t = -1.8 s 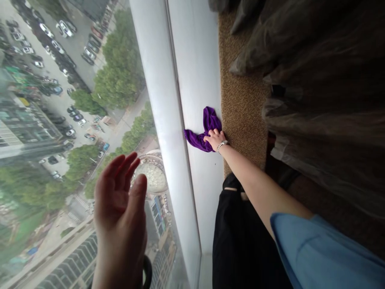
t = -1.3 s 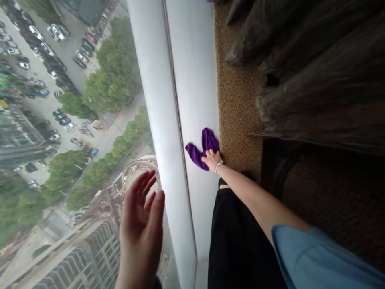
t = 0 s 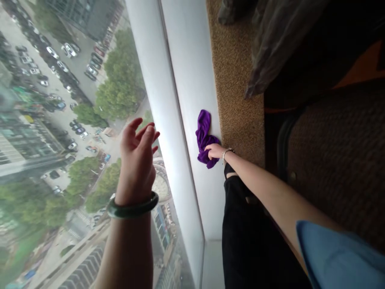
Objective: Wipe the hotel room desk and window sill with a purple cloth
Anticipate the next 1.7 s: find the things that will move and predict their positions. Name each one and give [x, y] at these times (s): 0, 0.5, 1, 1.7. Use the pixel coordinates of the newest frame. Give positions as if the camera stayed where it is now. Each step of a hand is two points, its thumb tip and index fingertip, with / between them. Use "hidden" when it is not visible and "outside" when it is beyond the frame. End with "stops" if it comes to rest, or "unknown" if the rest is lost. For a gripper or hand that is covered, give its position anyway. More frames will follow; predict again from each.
purple cloth: [206, 140] [195, 128] [208, 188] [206, 149]
left hand: [154, 127]/[144, 120] [155, 129]/[142, 120] [162, 131]/[152, 123] [193, 198]/[190, 189]
right hand: [210, 155]/[203, 151] [193, 145]/[188, 137] [207, 179]/[203, 181] [213, 157]/[211, 157]

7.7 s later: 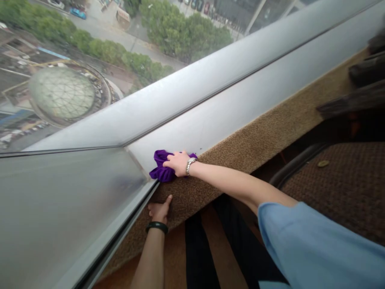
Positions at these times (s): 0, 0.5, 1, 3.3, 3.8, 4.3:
purple cloth: [164, 166] [232, 126] [194, 151] [248, 138] [241, 141] [139, 247]
left hand: [169, 196]/[154, 204] [170, 197]/[153, 205] [170, 197]/[153, 205] [180, 185]/[184, 186] [145, 281]/outside outside
right hand: [176, 171]/[165, 166] [231, 133]/[229, 126] [188, 154]/[183, 157] [206, 149]/[203, 141] [237, 152]/[236, 140] [146, 248]/[132, 240]

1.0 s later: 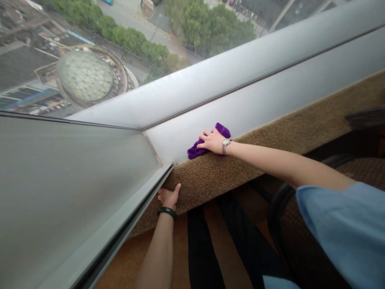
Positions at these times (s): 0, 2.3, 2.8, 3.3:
purple cloth: [208, 143] [269, 136] [260, 139] [150, 223]
left hand: [178, 184]/[162, 189] [192, 174]/[196, 175] [150, 255]/[149, 269] outside
right hand: [203, 145]/[197, 147] [221, 142]/[219, 134] [252, 150]/[253, 138] [154, 226]/[143, 216]

